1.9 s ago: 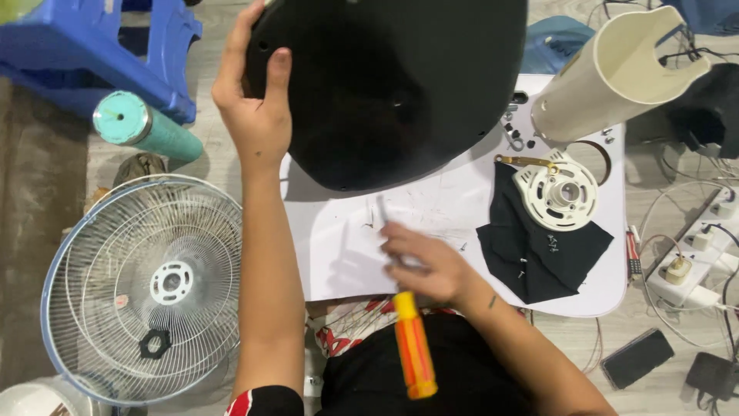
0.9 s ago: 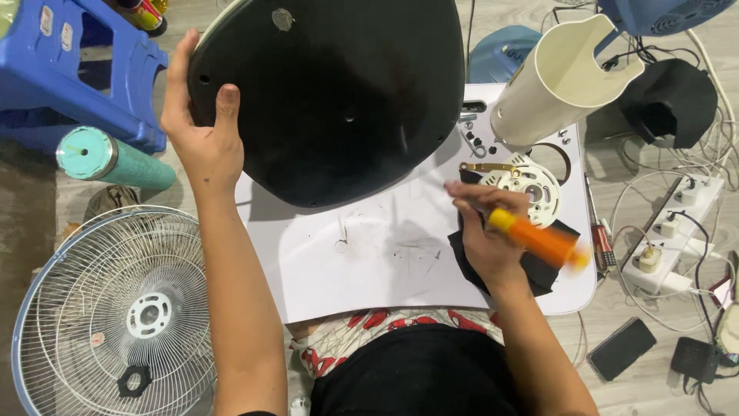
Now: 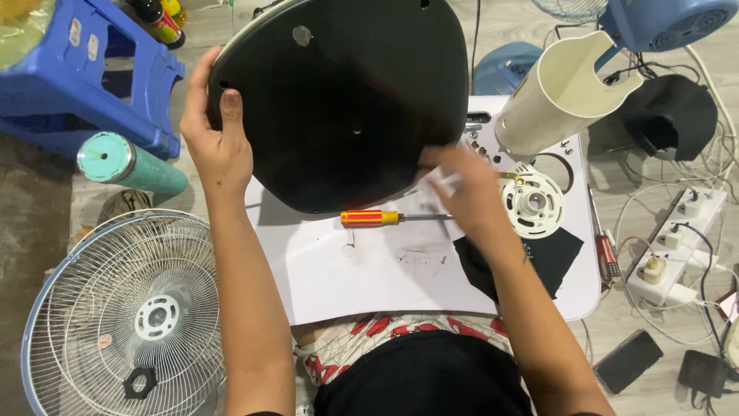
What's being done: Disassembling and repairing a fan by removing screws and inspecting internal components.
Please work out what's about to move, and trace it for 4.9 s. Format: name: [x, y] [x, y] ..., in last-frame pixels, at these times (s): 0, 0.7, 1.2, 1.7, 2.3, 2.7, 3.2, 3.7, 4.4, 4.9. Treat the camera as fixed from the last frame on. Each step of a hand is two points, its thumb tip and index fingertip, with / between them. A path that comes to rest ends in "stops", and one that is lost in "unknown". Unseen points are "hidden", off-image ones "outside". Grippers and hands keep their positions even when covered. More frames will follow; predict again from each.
black fan base cover plate: [339, 99] [348, 101] [356, 110] [351, 111] [401, 60] [464, 61] [438, 62] [419, 66] [421, 64] [417, 81]
cream fan base housing: [248, 28] [292, 1] [314, 10] [312, 14] [292, 122] [311, 116] [312, 124] [312, 143] [316, 142] [322, 156]
small silver screw: hidden hidden hidden hidden hidden [310, 75] [299, 107] [294, 129] [297, 124] hidden
left hand: [235, 91]/[220, 52] [267, 127]/[213, 87] [230, 92]/[244, 61] [236, 89]/[234, 60] [217, 84]/[216, 71] [221, 84]/[221, 67] [264, 105]/[247, 85] [311, 137]/[288, 121] [305, 126]/[292, 119] [311, 147]/[294, 100]
right hand: [429, 177]/[433, 159] [439, 107]/[473, 60] [467, 100]/[472, 84] [468, 91]/[469, 69] [516, 101]/[512, 85] [534, 142]/[547, 114] [523, 126]/[547, 97] [515, 119]/[535, 91] [521, 111]/[530, 87] [531, 132]/[544, 97]

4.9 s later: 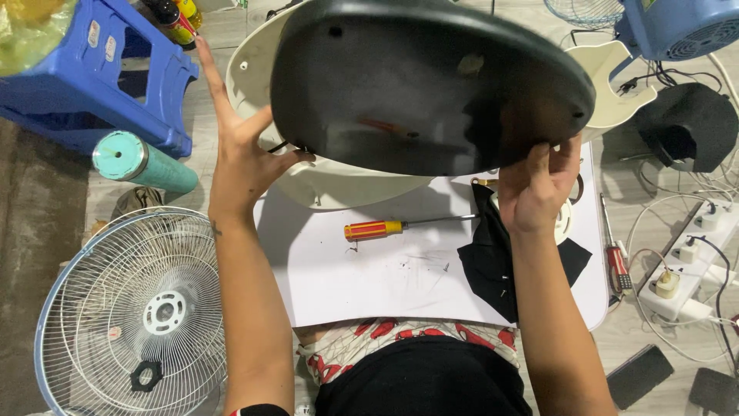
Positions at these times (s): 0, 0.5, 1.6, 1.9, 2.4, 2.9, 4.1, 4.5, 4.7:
black fan base cover plate: [427, 90] [432, 116] [391, 99] [381, 108] [365, 110] [354, 108] stops
cream fan base housing: [329, 162] [358, 87] [248, 83] [246, 67] [255, 45] [265, 36] hidden hidden [251, 50]
small silver screw: hidden hidden [306, 282] [306, 282] [321, 271] hidden hidden hidden hidden
left hand: [318, 153]/[302, 106] [299, 156]/[300, 117] [281, 173]/[234, 97] [265, 176]/[233, 116] [316, 278]/[321, 269] [480, 224]/[497, 207] [438, 276]/[458, 262] [435, 278]/[448, 264] [460, 259]/[468, 251]
right hand: [542, 145]/[557, 110] [545, 153]/[562, 114] [491, 88]/[499, 62] [458, 97]/[485, 59] [454, 98]/[477, 60] [445, 101]/[467, 60] [442, 97]/[453, 66] [440, 103]/[457, 53] [441, 103]/[458, 53]

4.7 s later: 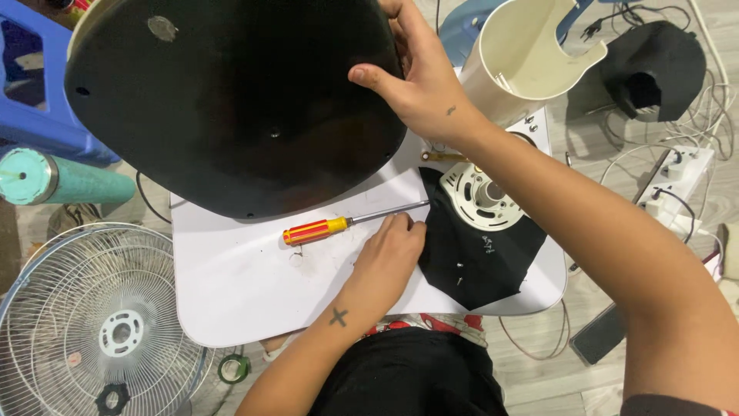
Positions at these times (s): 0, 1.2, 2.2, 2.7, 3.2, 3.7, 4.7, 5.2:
red and yellow screwdriver: [345, 223] [345, 223] [345, 223] [345, 223] [345, 223] [335, 221] [450, 239] [396, 237]
cream fan base housing: [78, 29] [74, 29] outside outside outside outside outside outside
left hand: [408, 245]/[415, 236] [396, 263]/[405, 258] [449, 160]/[449, 147] [259, 154]/[247, 146] [153, 98]/[89, 58] [148, 97]/[113, 59] stops
right hand: [352, 77]/[359, 15] [352, 75]/[358, 16] [356, 70]/[366, 22] [355, 70]/[367, 17] [343, 74]/outside [378, 215]/[364, 193] [412, 192]/[410, 201] [375, 186]/[383, 193]

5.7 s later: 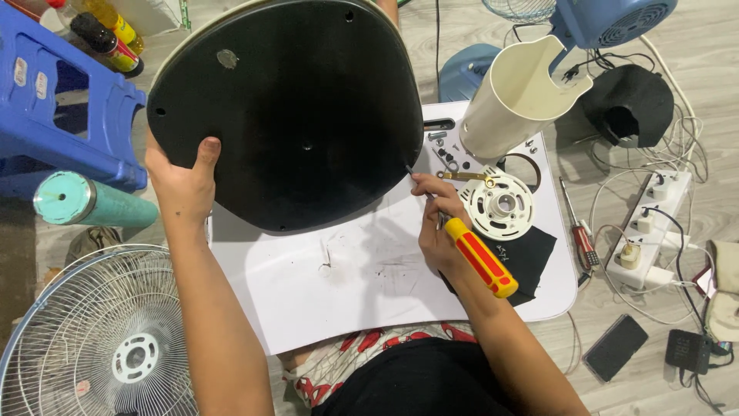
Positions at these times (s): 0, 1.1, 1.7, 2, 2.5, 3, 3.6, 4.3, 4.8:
red and yellow screwdriver: [460, 233] [412, 269] [416, 265] stops
black fan base cover plate: [286, 116] [279, 119] [275, 120] [275, 120] [284, 134] [301, 152] [318, 192] [395, 287] [390, 292]
cream fan base housing: [208, 23] [227, 14] [206, 20] [220, 14] [255, 21] [256, 49] [275, 102] [275, 115] [276, 115]
left hand: [217, 135]/[183, 106] [207, 133]/[174, 107] [200, 132]/[171, 112] [194, 138]/[164, 107] [164, 155]/[138, 91] [148, 139]/[138, 107] [159, 133]/[161, 106] stops
right hand: [434, 208]/[422, 211] [414, 237]/[412, 244] [408, 215]/[399, 200] [409, 153]/[412, 117] [409, 168]/[415, 142] [427, 178]/[429, 146] [461, 203]/[468, 177] [466, 243]/[452, 224] [474, 242]/[450, 225]

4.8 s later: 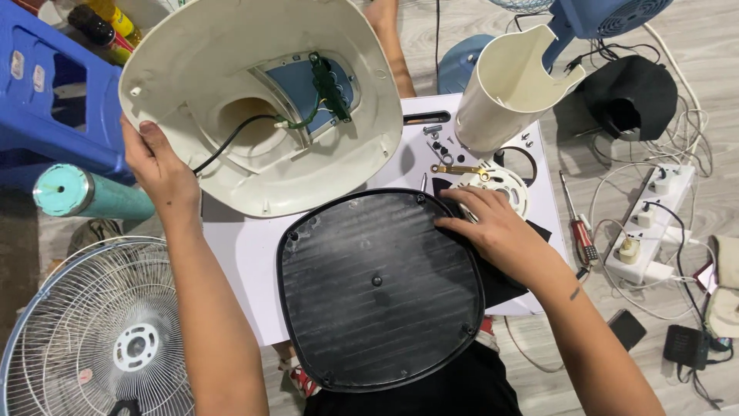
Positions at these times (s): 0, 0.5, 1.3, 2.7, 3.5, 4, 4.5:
black fan base cover plate: [379, 287] [337, 292] stops
cream fan base housing: [263, 106] [264, 106] [262, 105] [261, 109] [271, 111] [281, 111] [281, 114]
left hand: [143, 123]/[143, 96] [147, 119]/[144, 94] [151, 120]/[142, 94] [146, 124]/[139, 97] [158, 128]/[142, 97] [183, 133]/[152, 100] [171, 133]/[150, 97]
right hand: [464, 238]/[440, 220] [431, 250]/[415, 238] [419, 226]/[406, 210] [444, 155]/[437, 142] [397, 162]/[403, 104] [399, 142]/[393, 102] [408, 191]/[408, 146]

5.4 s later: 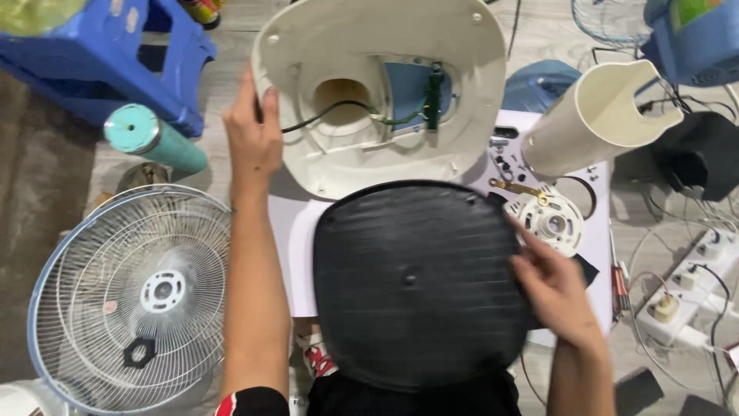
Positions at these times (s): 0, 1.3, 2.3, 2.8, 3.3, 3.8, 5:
red and yellow screwdriver: [460, 191] [460, 191] [501, 292] [512, 253] [512, 221] [473, 205] [486, 187]
black fan base cover plate: [418, 283] [152, 288] stops
cream fan base housing: [379, 95] [386, 95] stops
left hand: [270, 91]/[261, 57] [276, 98]/[255, 43] [285, 108]/[264, 48] stops
right hand: [514, 266]/[509, 221] [242, 375]/[222, 336] [492, 269]/[459, 246] [475, 235]/[466, 228] [473, 200]/[487, 197] [447, 185]/[466, 190] [463, 188]/[539, 208]

